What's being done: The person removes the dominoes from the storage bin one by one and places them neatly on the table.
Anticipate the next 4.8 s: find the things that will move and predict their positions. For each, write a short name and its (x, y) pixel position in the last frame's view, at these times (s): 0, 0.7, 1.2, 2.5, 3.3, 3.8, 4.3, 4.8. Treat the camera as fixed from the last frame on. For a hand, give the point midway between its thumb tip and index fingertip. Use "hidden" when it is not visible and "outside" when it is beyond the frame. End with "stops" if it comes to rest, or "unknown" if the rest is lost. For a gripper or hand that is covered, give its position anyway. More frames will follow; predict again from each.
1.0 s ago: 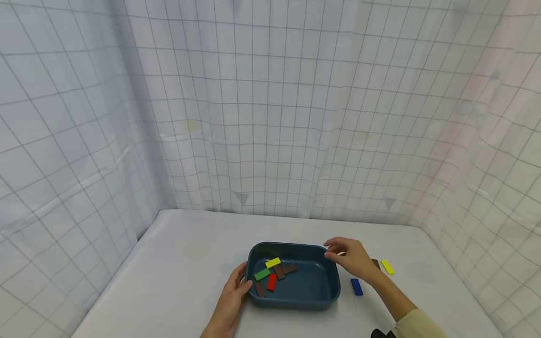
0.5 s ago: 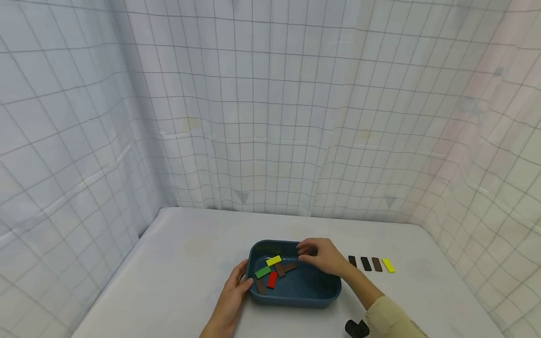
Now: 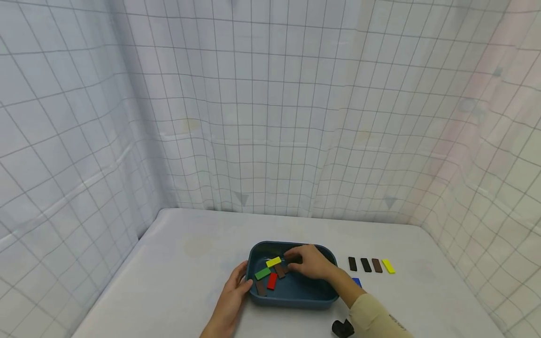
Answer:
brown domino: (287, 269) (290, 268) (292, 261) (313, 244) (362, 270) (372, 287) stops
right hand: (277, 260) (278, 268) (278, 261) (303, 242) (350, 264) (360, 281) stops

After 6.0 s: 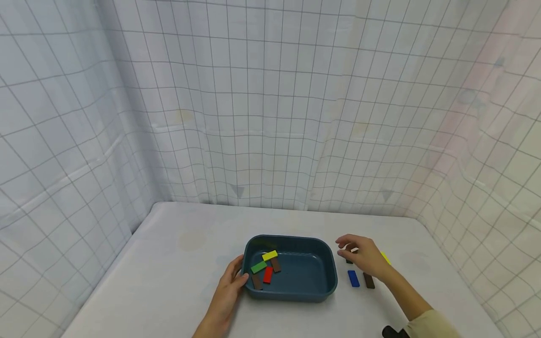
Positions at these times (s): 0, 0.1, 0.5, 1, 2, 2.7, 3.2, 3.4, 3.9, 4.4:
brown domino: (276, 266) (276, 266) (276, 266) (276, 266) (275, 265) (279, 267) (281, 263) (286, 260) (310, 255) (337, 257)
right hand: (328, 247) (324, 247) (307, 246) (290, 250) (265, 264) (269, 262) (270, 256) (277, 253) (300, 247) (327, 250)

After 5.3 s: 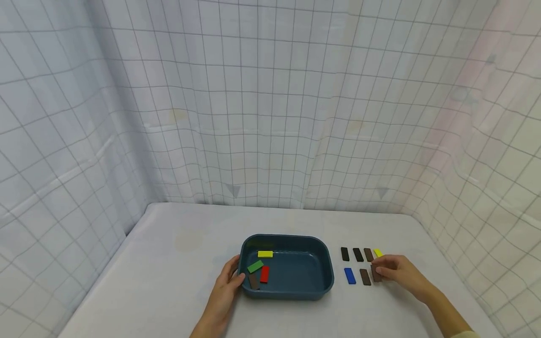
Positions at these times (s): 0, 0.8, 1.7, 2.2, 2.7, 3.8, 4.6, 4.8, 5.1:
right hand: (364, 268) (366, 274) (359, 259) (336, 249) (305, 243) (261, 258) (266, 258) stops

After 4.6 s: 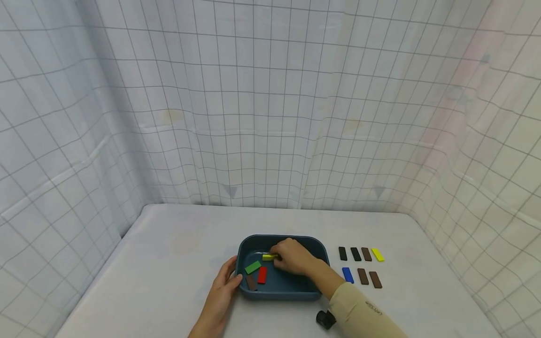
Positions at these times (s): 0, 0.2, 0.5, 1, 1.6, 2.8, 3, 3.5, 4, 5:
yellow domino: (269, 256) (269, 256) (268, 256) (269, 248) (281, 232) (338, 244) (345, 249) (366, 261) (386, 275) (387, 281)
right hand: (263, 258) (264, 257) (264, 258) (263, 251) (273, 234) (329, 245) (337, 248) (358, 262) (377, 276) (378, 272)

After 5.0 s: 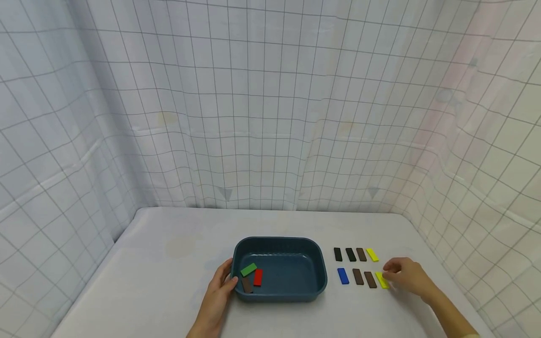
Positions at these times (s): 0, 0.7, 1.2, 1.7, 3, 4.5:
red domino: (258, 277) (258, 277) (258, 277) (258, 277) (258, 275) (267, 259)
right hand: (373, 272) (344, 255) (321, 251) (293, 255) (251, 273) (255, 251)

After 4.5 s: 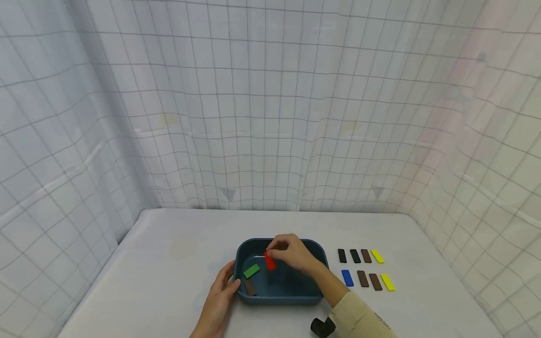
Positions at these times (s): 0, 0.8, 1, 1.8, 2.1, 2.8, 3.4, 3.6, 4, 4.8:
red domino: (270, 261) (290, 252) (297, 253) (323, 261) (337, 267) (353, 300) (355, 303) stops
right hand: (258, 252) (279, 245) (286, 245) (313, 252) (326, 259) (342, 291) (343, 295) (344, 297) (343, 293) (323, 268)

